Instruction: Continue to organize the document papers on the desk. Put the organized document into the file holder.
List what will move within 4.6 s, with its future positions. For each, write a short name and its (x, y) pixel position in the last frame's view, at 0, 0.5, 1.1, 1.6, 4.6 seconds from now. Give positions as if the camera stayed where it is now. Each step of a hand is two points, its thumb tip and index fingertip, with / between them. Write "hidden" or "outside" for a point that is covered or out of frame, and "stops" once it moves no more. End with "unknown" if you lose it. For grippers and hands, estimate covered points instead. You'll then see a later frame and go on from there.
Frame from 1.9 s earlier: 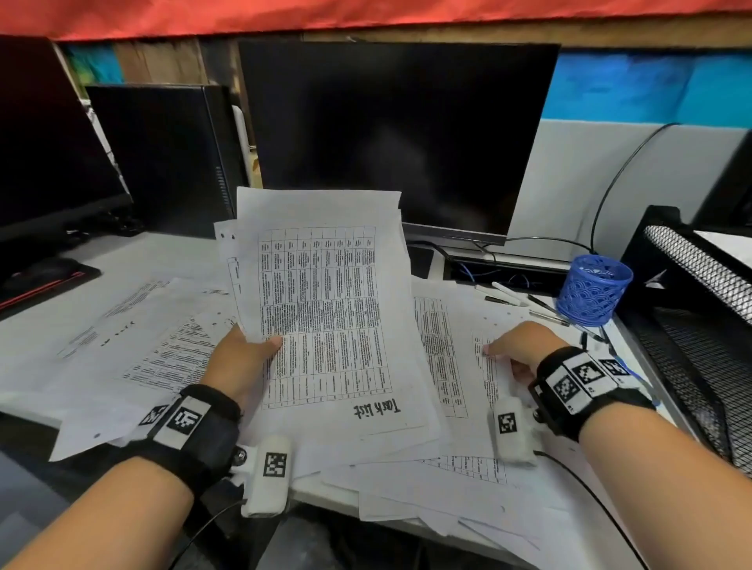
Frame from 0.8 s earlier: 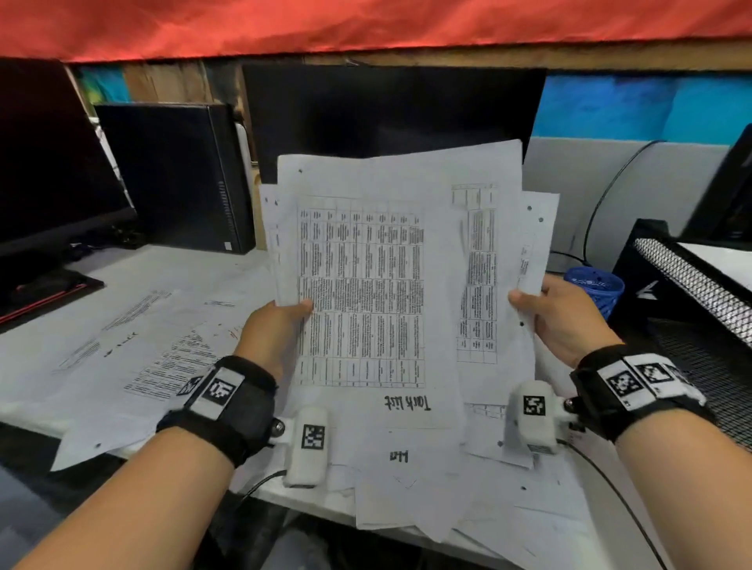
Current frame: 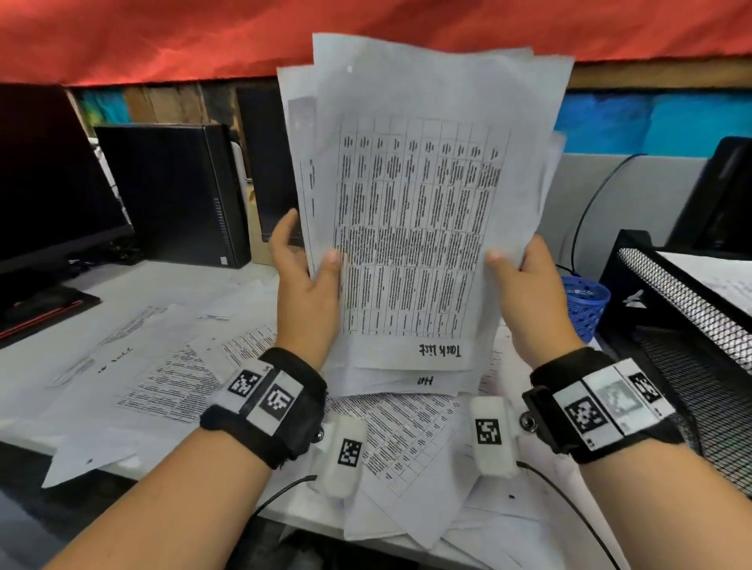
paper stack marked Task list: (417, 223) (413, 281) (410, 279) (419, 241) hidden
left hand: (334, 255)/(301, 216) (341, 253)/(332, 228) (340, 265)/(336, 245) (346, 264)/(346, 239) unknown
right hand: (492, 247)/(499, 228) (491, 169)/(512, 101) (482, 241)/(490, 224) (486, 252)/(483, 243) unknown

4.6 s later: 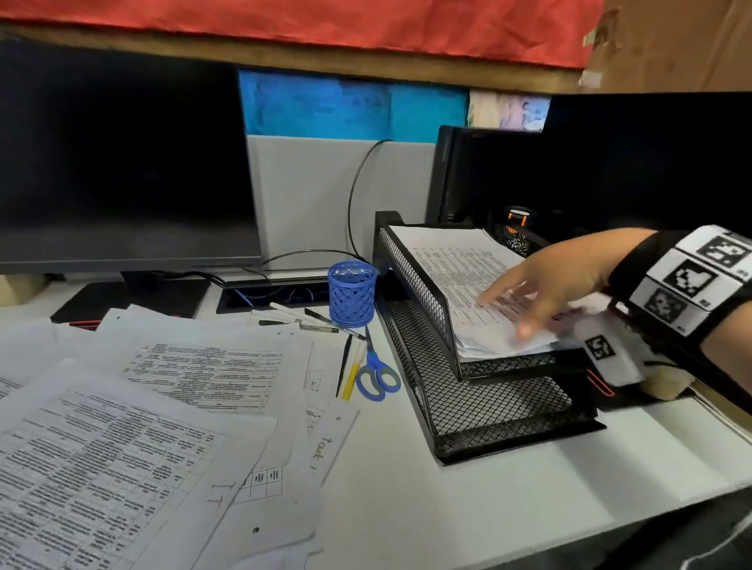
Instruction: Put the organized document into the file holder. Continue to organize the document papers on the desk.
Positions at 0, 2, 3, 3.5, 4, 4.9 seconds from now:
paper stack marked IT in thin pen: (100, 470) (88, 485) outside outside outside outside

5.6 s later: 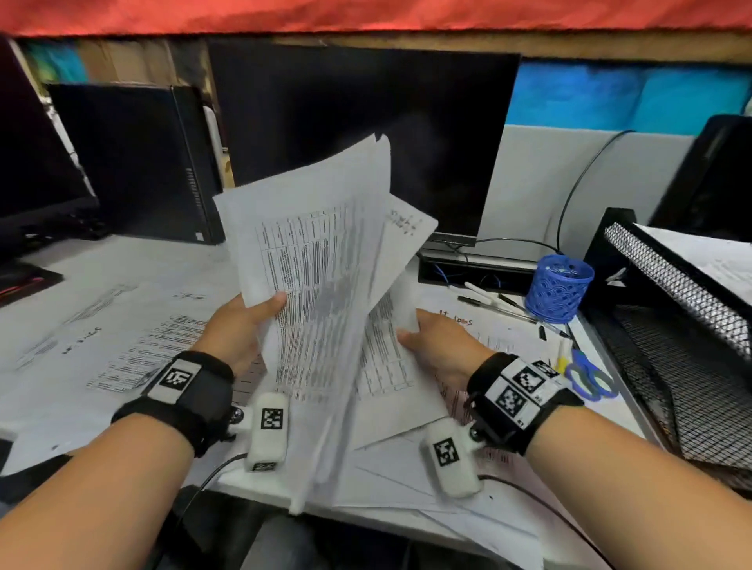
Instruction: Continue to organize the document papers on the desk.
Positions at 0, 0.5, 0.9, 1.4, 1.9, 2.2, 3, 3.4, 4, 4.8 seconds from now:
paper stack marked IT in thin pen: (315, 300) (285, 290) (338, 300) (317, 363) (313, 365) (316, 365) (297, 333) (321, 276) (366, 253) (400, 264)
left hand: (289, 294)/(285, 283) (242, 283)/(251, 280) (296, 286)/(291, 287) (276, 334)/(251, 344) (274, 342)/(254, 353) (274, 344)/(256, 350) (248, 323)/(244, 328) (264, 262)/(269, 252) (299, 220)/(264, 201) (355, 234)/(339, 209)
right hand: (397, 335)/(385, 331) (477, 342)/(471, 333) (419, 355)/(409, 348) (444, 380)/(463, 369) (445, 358)/(465, 358) (441, 340)/(469, 336) (597, 161)/(587, 170) (569, 110)/(573, 124) (460, 207)/(463, 201) (499, 135)/(493, 96)

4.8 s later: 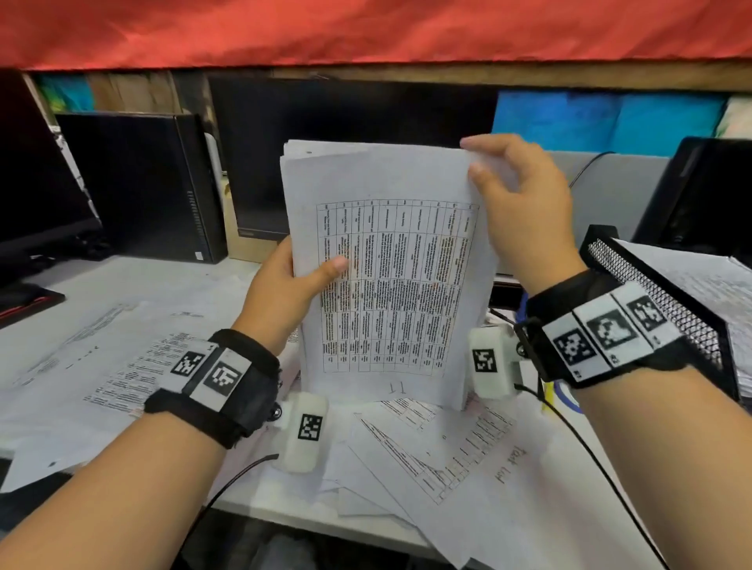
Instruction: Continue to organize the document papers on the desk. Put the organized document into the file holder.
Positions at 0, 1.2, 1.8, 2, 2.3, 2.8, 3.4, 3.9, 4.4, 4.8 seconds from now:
paper stack marked IT in thin pen: (388, 282) (398, 264) hidden hidden hidden hidden hidden (719, 309) (719, 309) hidden
paper stack marked I.T in bold marker: (135, 376) (135, 376) (135, 376) (135, 376) (135, 376) (135, 376) (135, 376) (135, 376) (135, 376) (221, 374)
left hand: (345, 254)/(330, 231) (329, 297)/(339, 287) unknown
right hand: (475, 163)/(468, 129) (472, 314)/(471, 301) unknown

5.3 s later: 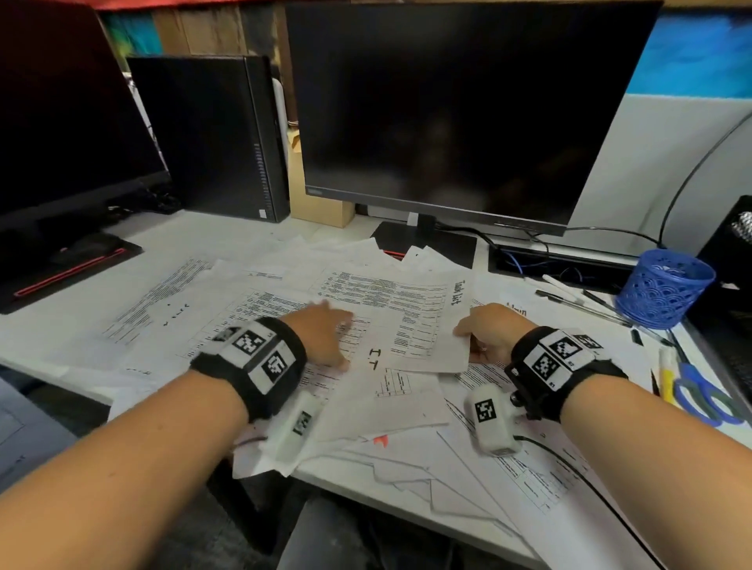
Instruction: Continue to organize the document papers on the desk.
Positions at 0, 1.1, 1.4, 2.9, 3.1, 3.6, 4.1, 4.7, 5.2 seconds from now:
paper stack marked I.T in bold marker: (317, 358) (337, 345) (357, 321) (274, 198) (324, 225) (452, 303) (396, 297) (353, 320) (391, 384)
left hand: (349, 364)/(357, 313) (369, 292)/(365, 278) (379, 254)/(377, 238) (168, 176)/(181, 181) (224, 191)/(236, 202) (374, 270)/(385, 275) (337, 251)/(326, 248) (296, 266)/(297, 285) (365, 308)/(372, 306)
right hand: (459, 337)/(454, 330) (453, 320)/(441, 321) (485, 260)/(474, 270) (481, 296)/(484, 297) (532, 290)/(523, 289) (559, 310)/(551, 301) (528, 316)/(527, 336) (482, 315)/(495, 313) (470, 300)/(477, 319)

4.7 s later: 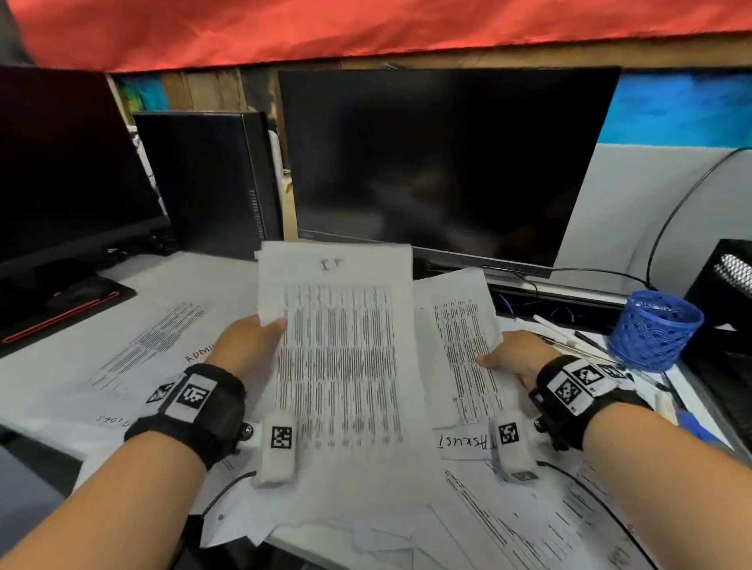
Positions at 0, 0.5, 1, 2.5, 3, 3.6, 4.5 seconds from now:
paper stack marked I.T in bold marker: (338, 367) (378, 435) (377, 450) (372, 407) (399, 340) (446, 320) (505, 311)
left hand: (281, 314)/(283, 332) (350, 355)/(358, 352) (359, 386)/(364, 376) (371, 334)/(363, 324) (364, 272)/(359, 249) (374, 260)/(371, 245) (406, 259)/(408, 243)
right hand: (471, 360)/(485, 357) (458, 345)/(466, 364) (465, 363)/(467, 361) (518, 374)/(508, 364) (531, 357)/(519, 344) (521, 307)/(503, 321) (615, 276)/(665, 241)

